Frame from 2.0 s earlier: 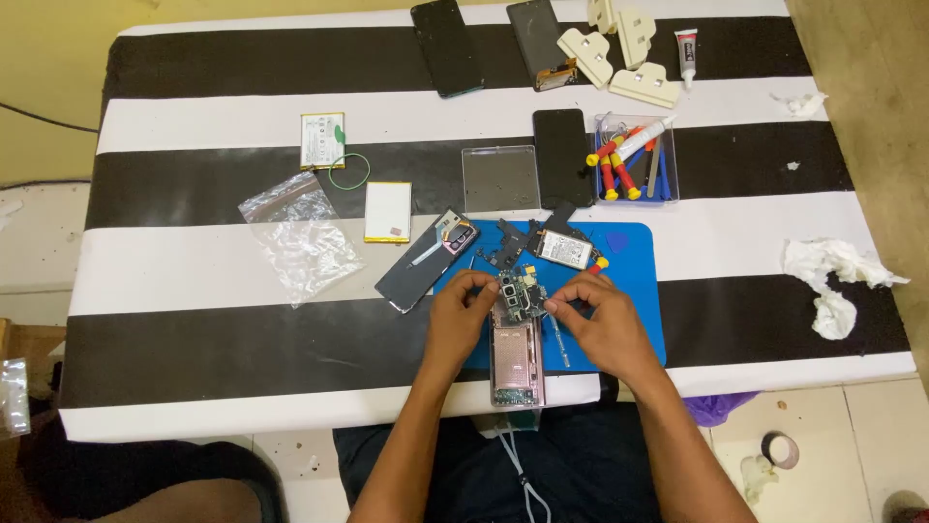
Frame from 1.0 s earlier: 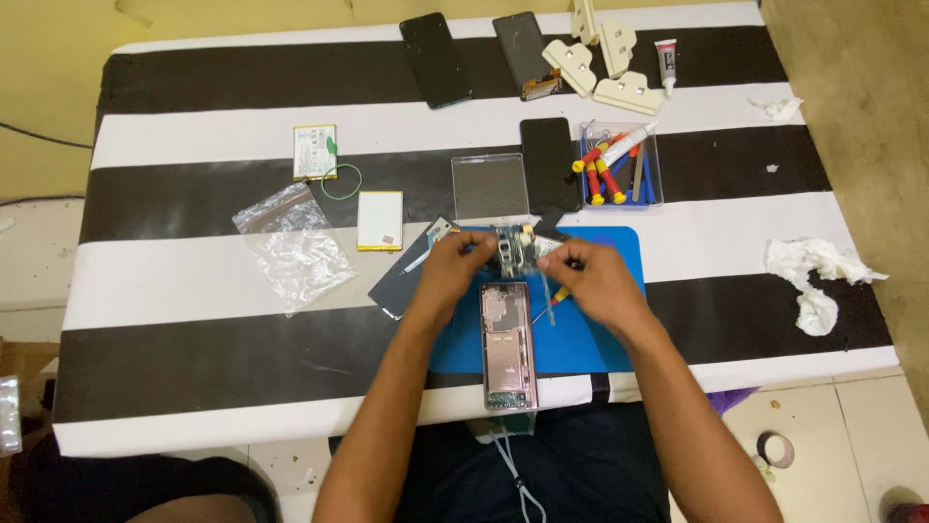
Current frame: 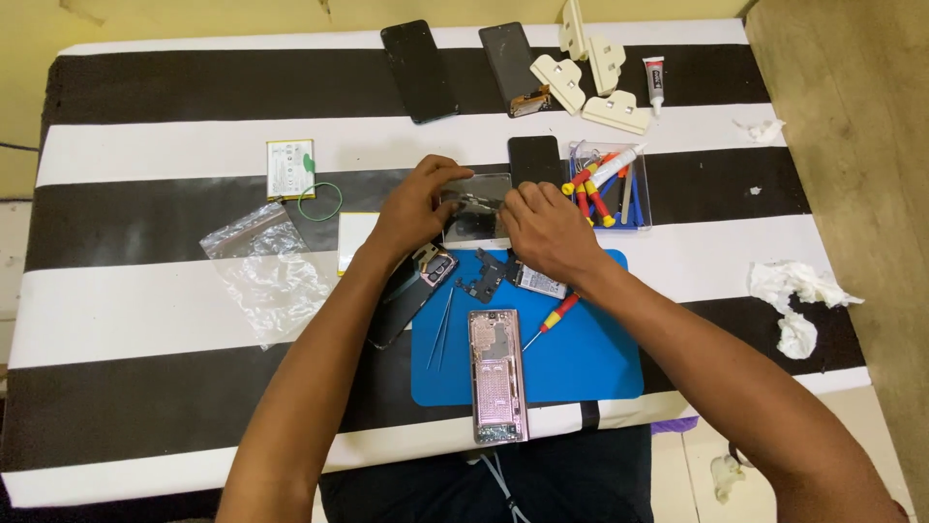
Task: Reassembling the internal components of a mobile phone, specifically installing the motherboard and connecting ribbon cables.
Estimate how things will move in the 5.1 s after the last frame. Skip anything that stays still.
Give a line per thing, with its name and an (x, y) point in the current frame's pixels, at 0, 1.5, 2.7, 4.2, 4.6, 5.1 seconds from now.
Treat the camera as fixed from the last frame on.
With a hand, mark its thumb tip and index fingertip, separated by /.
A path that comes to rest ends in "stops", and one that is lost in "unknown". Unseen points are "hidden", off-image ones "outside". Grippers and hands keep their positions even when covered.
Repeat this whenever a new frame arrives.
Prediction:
phone motherboard with camera modules: (476, 203) (419, 175) (443, 207) (407, 215) (410, 216) (424, 206)
thin black-handled metal tool: hidden hidden hidden (469, 219) (506, 220) (606, 335)
red and yellow screwdriver: (553, 318) (553, 318) (557, 317) (524, 311) stops
left hand: (453, 206)/(471, 176) (409, 187)/(409, 188) (433, 212)/(427, 215) (395, 229)/(394, 224) (399, 228)/(399, 225) (413, 209)/(410, 213)
right hand: (504, 218)/(508, 211) (590, 288)/(582, 290) (588, 285)/(581, 287) (472, 218)/(470, 222) (510, 219)/(508, 222) (602, 329)/(595, 332)

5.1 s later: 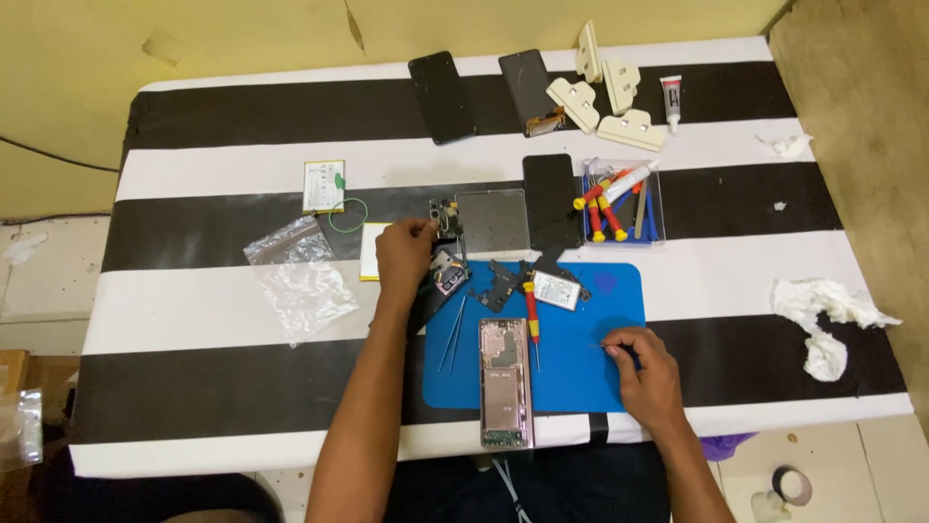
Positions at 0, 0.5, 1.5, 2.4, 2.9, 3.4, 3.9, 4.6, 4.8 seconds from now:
rose-gold phone chassis: (505, 382) (505, 382) (505, 382) (505, 382) (505, 382) (506, 381) (512, 376) (458, 402) (466, 398)
red and yellow screwdriver: (533, 318) (533, 318) (533, 318) (533, 318) (533, 318) (533, 318) (533, 318) (533, 318) (509, 328)
right hand: (614, 341)/(607, 344) (607, 338)/(601, 338) (617, 337)/(611, 330) (615, 334)/(609, 328) (617, 339)/(612, 327) (617, 335)/(611, 326) (619, 335)/(611, 326) (509, 351)/(527, 300) (520, 343)/(518, 297)

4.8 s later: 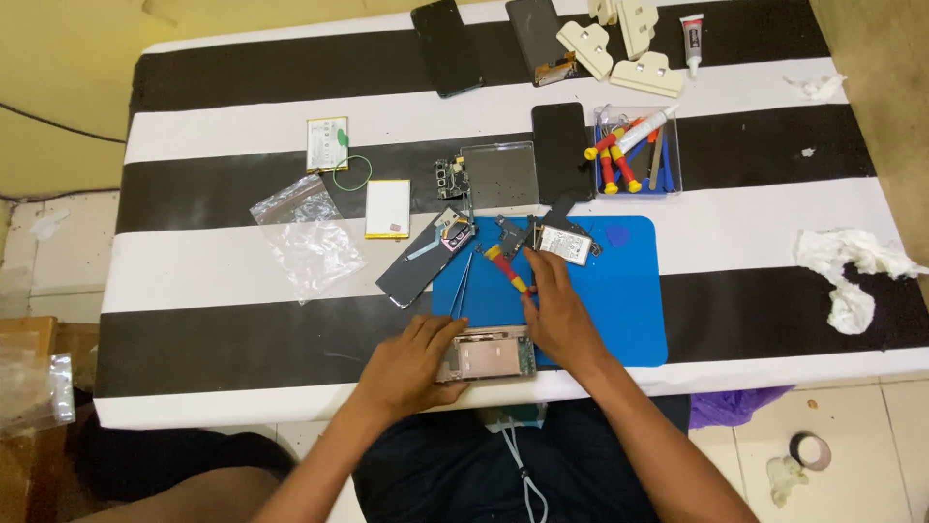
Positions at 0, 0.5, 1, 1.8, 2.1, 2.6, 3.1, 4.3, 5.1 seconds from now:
rose-gold phone chassis: (473, 354) (508, 340) (515, 336) (517, 336) (517, 335) (518, 336) (517, 335) (523, 338) (503, 346)
thin black-handled metal tool: (618, 283) (609, 280) (603, 337) (602, 342) (601, 343) (593, 353) (582, 353) (607, 329) (593, 327)
red and yellow screwdriver: (514, 278) (547, 268) stops
left hand: (459, 388)/(463, 324) (501, 374)/(489, 314) (514, 370)/(492, 317) (515, 368)/(494, 316) (516, 367)/(494, 315) (516, 369)/(494, 317) (517, 369)/(493, 317) (536, 362)/(515, 301) (538, 344)/(487, 307)
right hand: (526, 296)/(524, 250) (602, 282)/(600, 260) (604, 331)/(596, 332) (605, 332)/(590, 338) (604, 335)/(588, 343) (590, 345)/(575, 350) (584, 366)/(575, 348) (608, 331)/(598, 318) (590, 329)/(595, 328)

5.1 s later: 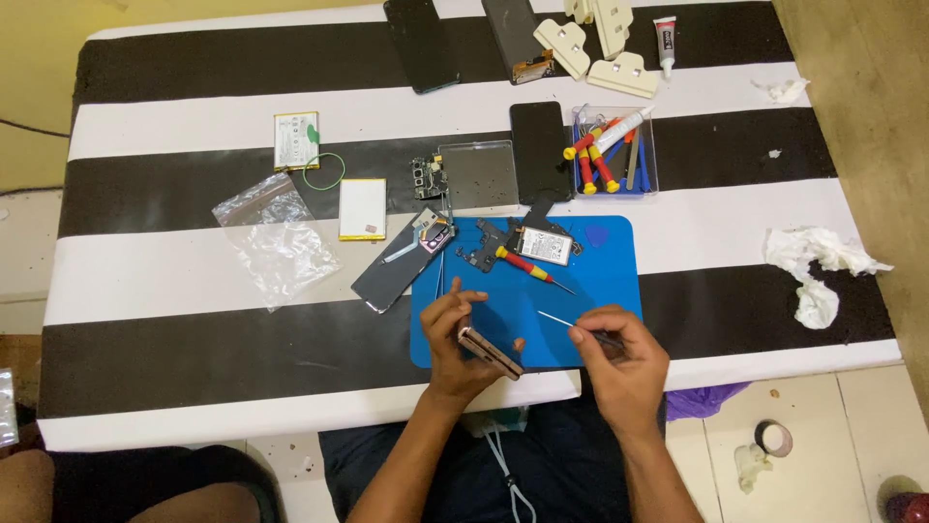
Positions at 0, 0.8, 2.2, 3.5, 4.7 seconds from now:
rose-gold phone chassis: (488, 350) (491, 298) (489, 331) stops
thin black-handled metal tool: (578, 328) (558, 294) (530, 293) (520, 243) (522, 287)
left hand: (522, 346)/(470, 310) (521, 313)/(464, 261) (489, 307)/(470, 254) stops
right hand: (574, 330)/(579, 329) (553, 286)/(557, 292) (529, 282)/(526, 293) (519, 237)/(517, 219) (519, 281)/(532, 285)

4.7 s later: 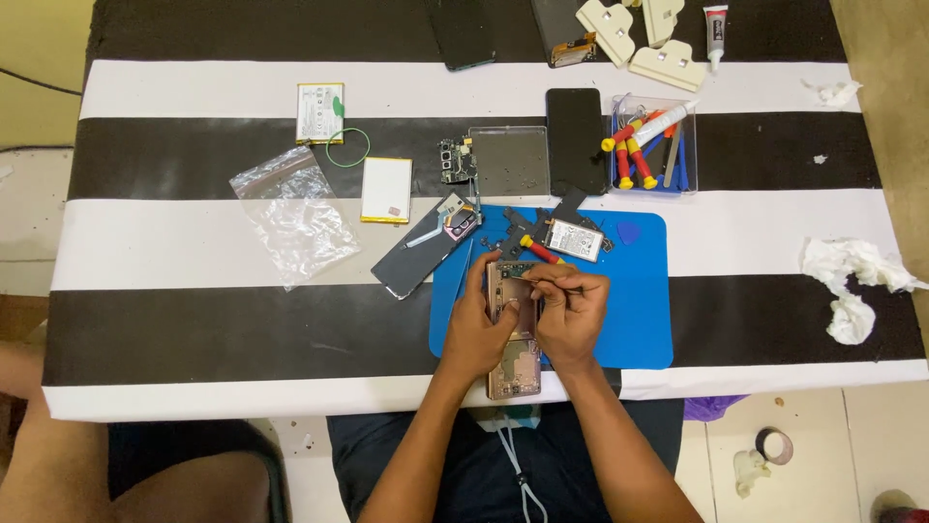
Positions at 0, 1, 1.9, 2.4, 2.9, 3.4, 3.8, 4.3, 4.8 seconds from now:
thin black-handled metal tool: (550, 285) (528, 316) (567, 288) (569, 281) (563, 294) (560, 297) (563, 297) (575, 290) (572, 289)
right hand: (548, 278)/(561, 283) (516, 310)/(523, 327) (563, 288)/(571, 293) (563, 292)/(583, 254) (553, 294)/(559, 272) (551, 290)/(550, 277) (552, 293)/(552, 275) (570, 288)/(565, 280) (563, 283)/(560, 275)

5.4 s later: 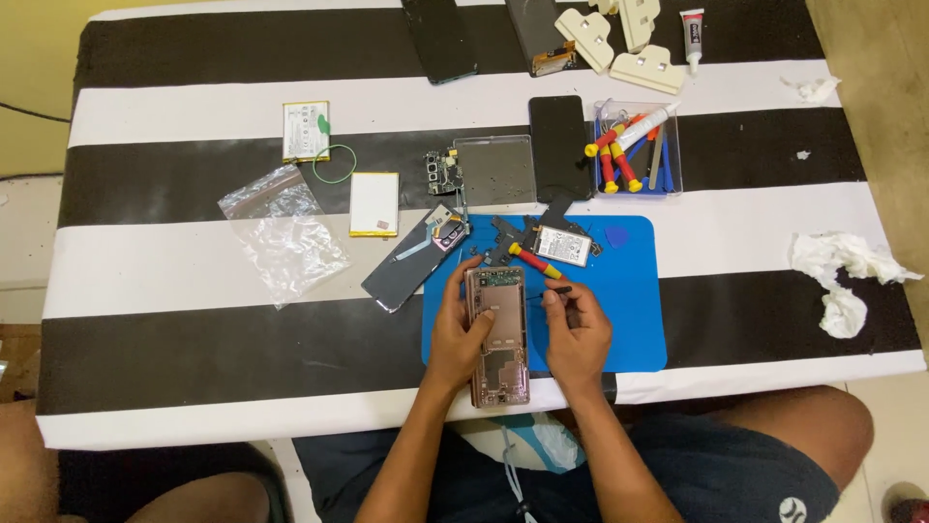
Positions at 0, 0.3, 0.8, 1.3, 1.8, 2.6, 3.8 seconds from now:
thin black-handled metal tool: (553, 293) (562, 295) (568, 306) (564, 301) (562, 294) (552, 298) (554, 273)
right hand: (554, 289)/(549, 284) (563, 291)/(557, 290) (578, 300)/(571, 302) (570, 297)/(567, 306) (569, 288)/(565, 295) (549, 302)/(553, 306) (546, 260)/(547, 269)

